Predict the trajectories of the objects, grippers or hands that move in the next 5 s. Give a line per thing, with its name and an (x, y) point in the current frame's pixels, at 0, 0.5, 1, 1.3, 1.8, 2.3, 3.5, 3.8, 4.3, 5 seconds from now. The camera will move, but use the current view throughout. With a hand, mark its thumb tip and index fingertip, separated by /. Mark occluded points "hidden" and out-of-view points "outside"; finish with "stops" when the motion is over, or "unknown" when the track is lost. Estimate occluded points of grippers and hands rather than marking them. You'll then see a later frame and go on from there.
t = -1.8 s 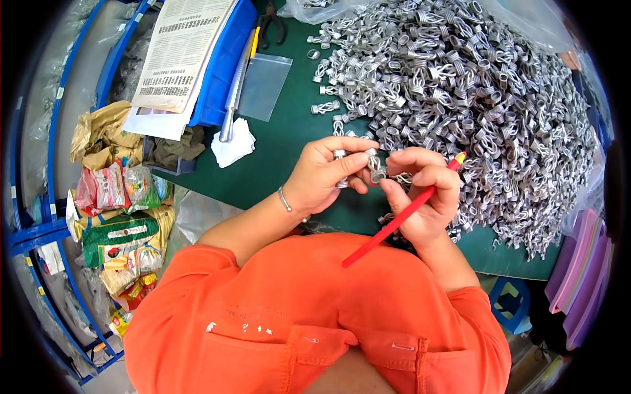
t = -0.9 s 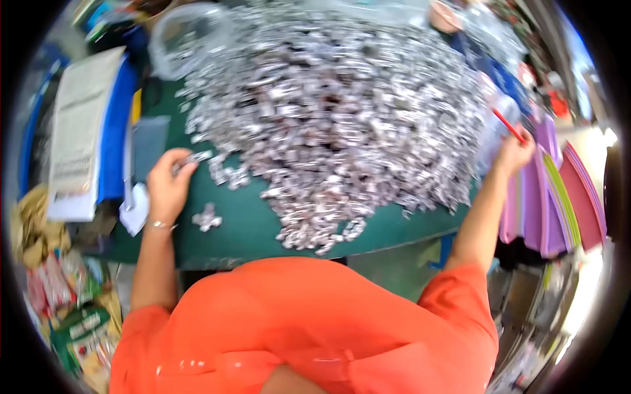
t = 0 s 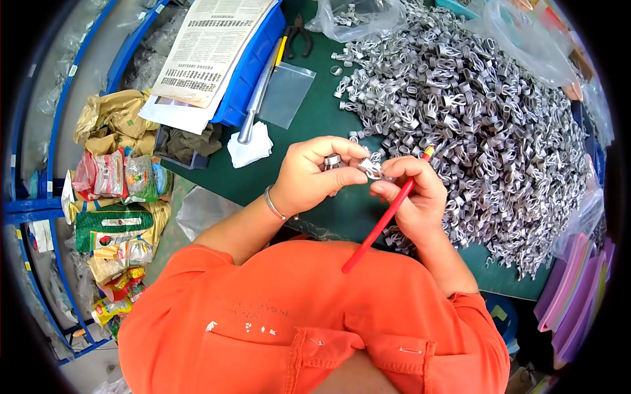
red pencil with yellow tip: (389, 212) (398, 217) (404, 220) (390, 201) (384, 211) (383, 215) (460, 227) (438, 217) (433, 209) (437, 214)
handful of silver metal clasps: (332, 162) (336, 168) (330, 145) (327, 134) (337, 159) (323, 177) hidden hidden (322, 191) hidden
silver metal clasp: (373, 169) (383, 179) hidden hidden hidden hidden hidden hidden hidden hidden
silver metal clasp: hidden hidden (357, 136) (356, 149) (375, 158) (369, 166) hidden hidden hidden hidden
silver metal clasp: hidden hidden hidden hidden hidden hidden (372, 156) (365, 149) (366, 176) hidden
left hand: (359, 177)/(361, 161) (364, 180)/(369, 165) (361, 141)/(352, 132) (354, 140)/(346, 140) (370, 167)/(364, 145) (355, 173)/(355, 159) (355, 172)/(349, 160) (356, 158)/(354, 151) (353, 188)/(354, 175) (373, 164)/(372, 149)
right hand: (376, 184)/(387, 173) (380, 190)/(416, 179) (403, 171)/(419, 173) (394, 164)/(405, 164) (383, 174)/(393, 176) (382, 177)/(408, 170) (471, 163)/(454, 138) (425, 149)/(420, 133) (380, 174)/(395, 158) (421, 152)/(429, 151)

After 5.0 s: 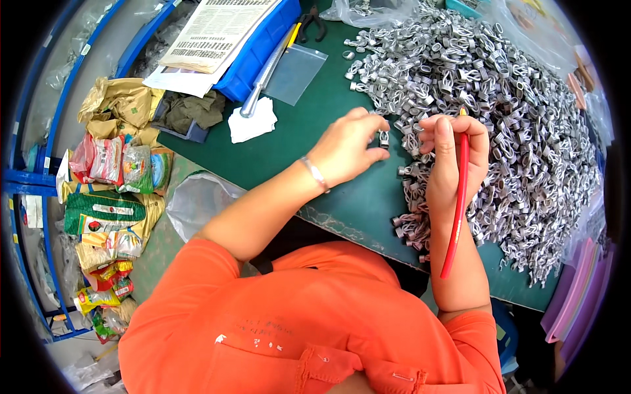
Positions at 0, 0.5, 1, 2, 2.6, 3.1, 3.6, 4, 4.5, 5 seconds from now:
red pencil with yellow tip: (460, 195) (442, 200) (424, 208) (429, 199) (433, 202) (442, 202) (440, 192) (442, 192) (441, 193) (465, 189)
handful of silver metal clasps: hidden hidden (358, 176) hidden (350, 135) hidden hidden hidden (362, 95) (372, 113)
silver metal clasp: (383, 138) (385, 130) (378, 164) hidden hidden hidden hidden hidden hidden hidden
silver metal clasp: hidden hidden (381, 117) (388, 138) (389, 139) hidden hidden hidden hidden hidden
silver metal clasp: hidden hidden hidden hidden hidden hidden (390, 137) (350, 159) stops
silver metal clasp: hidden hidden hidden hidden hidden hidden hidden hidden (386, 110) (410, 123)
left hand: (386, 149)/(386, 132) (364, 116)/(373, 120) (374, 133)/(392, 139) (375, 139)/(378, 131) (376, 143)/(382, 126) (408, 90)/(395, 73) (382, 143)/(379, 133) (391, 87)/(378, 77) (385, 106)/(377, 97) (402, 128)/(399, 109)
right hand: (443, 124)/(451, 125) (412, 131)/(414, 128) (384, 169)/(409, 162) (397, 140)/(401, 135) (396, 155)/(420, 151) (418, 143)/(431, 144) (426, 131)/(437, 122) (427, 131)/(435, 124) (426, 131)/(432, 127) (429, 130)/(436, 124)

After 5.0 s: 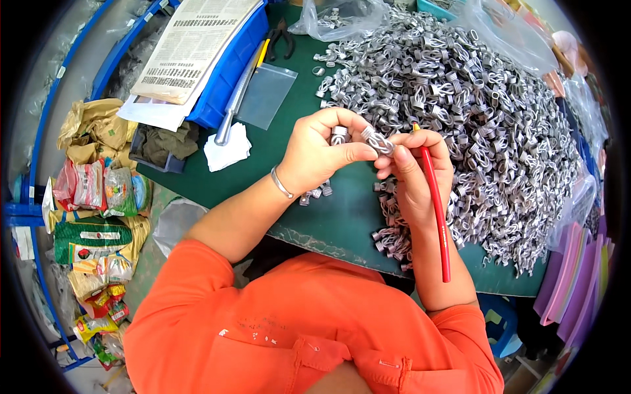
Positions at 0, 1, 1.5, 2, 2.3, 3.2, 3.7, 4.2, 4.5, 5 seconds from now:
red pencil with yellow tip: (437, 202) (431, 214) (430, 210) (424, 217) (372, 226) (373, 231) (372, 237) (571, 141) (521, 60) (426, 238)
handful of silver metal clasps: (339, 136) (318, 125) (305, 121) hidden hidden hidden hidden hidden hidden hidden
silver metal clasp: (325, 187) (325, 187) (325, 187) (325, 187) (325, 187) (337, 181) (354, 184) (590, 101) (528, 35) hidden
silver metal clasp: (313, 192) (313, 192) (313, 192) (313, 192) (313, 192) (326, 196) (317, 189) (315, 182) (322, 180) (344, 192)
silver metal clasp: (306, 198) (306, 198) (306, 198) (306, 198) (306, 198) (311, 191) (313, 187) (314, 182) (315, 179) (302, 196)
silver metal clasp: (378, 142) (319, 88) (305, 100) hidden hidden hidden hidden hidden hidden hidden
left hand: (370, 148)/(366, 129) (329, 91)/(335, 99) (291, 86)/(322, 99) (194, 223)/(198, 229) (265, 202)/(255, 182) (329, 198)/(324, 188) (317, 193)/(311, 181) (306, 187)/(301, 184) (306, 184)/(306, 180) (331, 200)/(326, 180)
right hand: (397, 147)/(404, 140) (418, 147)/(434, 144) (414, 142)/(426, 140) (399, 146)/(408, 142) (344, 189)/(352, 180) (354, 174)/(368, 173) (361, 184)/(380, 194) (585, 95)/(596, 109) (531, 34)/(542, 41) (376, 175)/(392, 173)

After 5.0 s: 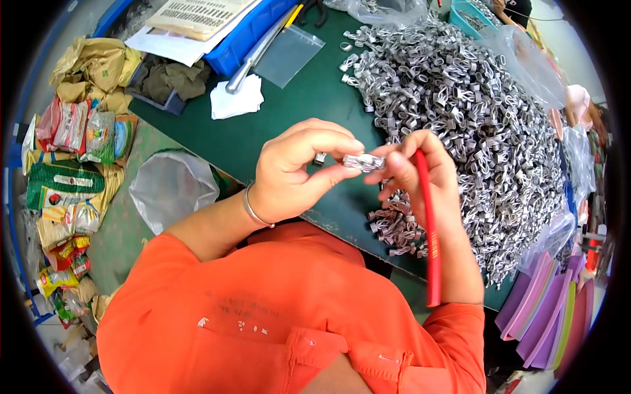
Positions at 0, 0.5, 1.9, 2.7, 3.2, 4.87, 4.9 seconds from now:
red pencil with yellow tip: (431, 223) (376, 230) (372, 233) (546, 89) (471, 270) (403, 274) (402, 273)
silver metal clasp: (320, 158) hidden (364, 176) hidden hidden hidden hidden
left hand: (346, 168)/(351, 146) (345, 175)/(349, 160) (344, 179)/(351, 166) (335, 191)/(339, 185) (370, 221)/(369, 209) (364, 225)/(371, 224) (362, 224)/(368, 223)
right hand: (396, 154)/(410, 155) (373, 180)/(408, 181) (371, 183)/(402, 184) (569, 81)/(568, 84) (463, 220)/(454, 207) (368, 243)/(390, 247) (367, 243)/(385, 246)

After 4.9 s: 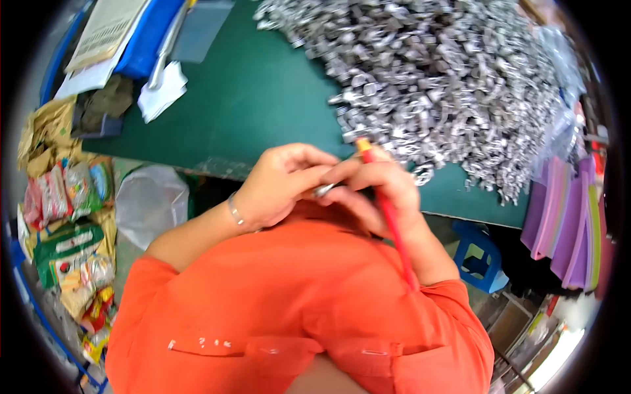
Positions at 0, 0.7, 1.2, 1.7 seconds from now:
red pencil with yellow tip: (390, 217) (562, 172) (394, 176) (415, 177)
silver metal clasp: (324, 189) (572, 134) hidden hidden
silver metal clasp: hidden hidden (346, 154) (352, 134)
left hand: (328, 171)/(337, 168) (336, 186)/(339, 159) (333, 161)/(334, 144) (330, 145)/(336, 132)
right hand: (338, 191)/(358, 189) (564, 139)/(564, 149) (371, 146)/(389, 143) (370, 142)/(403, 148)

